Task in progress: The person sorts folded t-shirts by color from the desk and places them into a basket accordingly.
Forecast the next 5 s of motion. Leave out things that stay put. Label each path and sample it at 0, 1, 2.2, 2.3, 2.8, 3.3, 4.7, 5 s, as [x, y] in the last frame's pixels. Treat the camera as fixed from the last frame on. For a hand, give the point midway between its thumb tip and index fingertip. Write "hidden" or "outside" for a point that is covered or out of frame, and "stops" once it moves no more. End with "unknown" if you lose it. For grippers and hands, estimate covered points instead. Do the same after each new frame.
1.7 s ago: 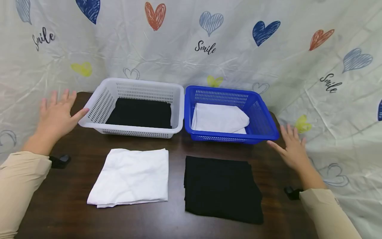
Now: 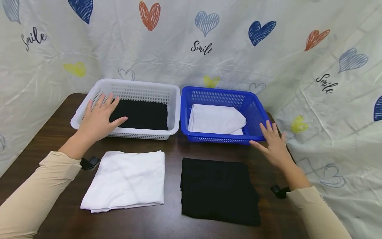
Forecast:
left hand: [127, 107] [142, 116] [161, 126] [162, 127] unknown

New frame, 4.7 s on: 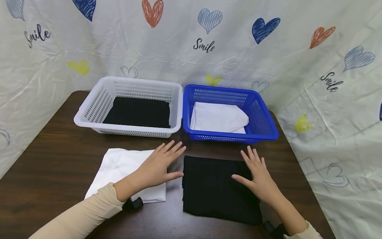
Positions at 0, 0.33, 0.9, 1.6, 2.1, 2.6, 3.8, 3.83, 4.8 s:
left hand: [190, 161] [192, 167] [192, 173] [192, 174] [191, 174] [192, 173] [193, 173] [194, 173] [199, 172]
right hand: [242, 163] [241, 165] [242, 171] [248, 177] [251, 179] [256, 181] [251, 178] [252, 178] [246, 181]

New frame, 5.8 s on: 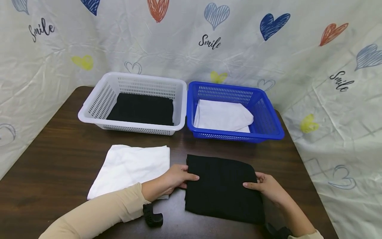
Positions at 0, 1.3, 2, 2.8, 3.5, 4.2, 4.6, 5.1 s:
folded black t-shirt: [223, 187] [220, 182] [215, 177] [212, 166] [205, 161] [198, 152] [192, 146] [184, 139]
left hand: [204, 177] [199, 169] [192, 165] [187, 154] [180, 148] [172, 138] [167, 132] [158, 126]
right hand: [250, 180] [248, 174] [245, 170] [241, 158] [239, 156] [230, 147] [225, 142] [218, 133]

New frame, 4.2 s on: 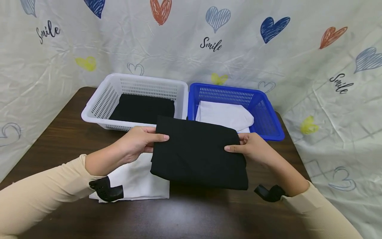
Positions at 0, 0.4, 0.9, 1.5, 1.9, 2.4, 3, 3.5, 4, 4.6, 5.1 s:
folded black t-shirt: [198, 152] [193, 146] [185, 139] [175, 125] [169, 115] [162, 103] [154, 88] [148, 84] [142, 82] [140, 86] [140, 94]
left hand: [173, 138] [168, 132] [159, 126] [149, 113] [144, 104] [138, 92] [131, 73] [126, 70] [120, 68] [118, 72] [119, 79]
right hand: [230, 148] [226, 143] [218, 134] [209, 119] [205, 111] [197, 98] [185, 82] [178, 77] [174, 75] [173, 80] [173, 86]

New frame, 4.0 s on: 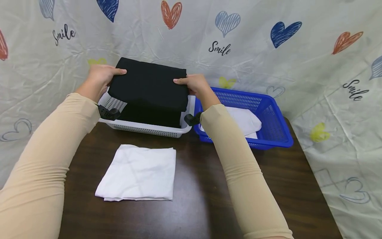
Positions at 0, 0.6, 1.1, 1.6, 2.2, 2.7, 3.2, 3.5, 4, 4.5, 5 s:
folded black t-shirt: [150, 84] [148, 88] [147, 96] [148, 102] [149, 106] [150, 109] stops
left hand: [130, 70] [128, 74] [128, 81] [130, 88] [131, 93] [132, 96] [131, 98] [131, 99] [130, 101] [128, 101] [125, 99]
right hand: [182, 78] [181, 83] [180, 89] [179, 96] [178, 101] [178, 105] stops

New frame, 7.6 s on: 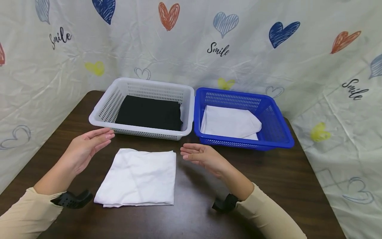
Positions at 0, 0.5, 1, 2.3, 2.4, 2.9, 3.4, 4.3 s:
left hand: [114, 133] [113, 142] [114, 152] [119, 164] [119, 165] [124, 169] stops
right hand: [188, 152] [187, 160] [184, 166] [177, 172] [176, 172] [170, 173] stops

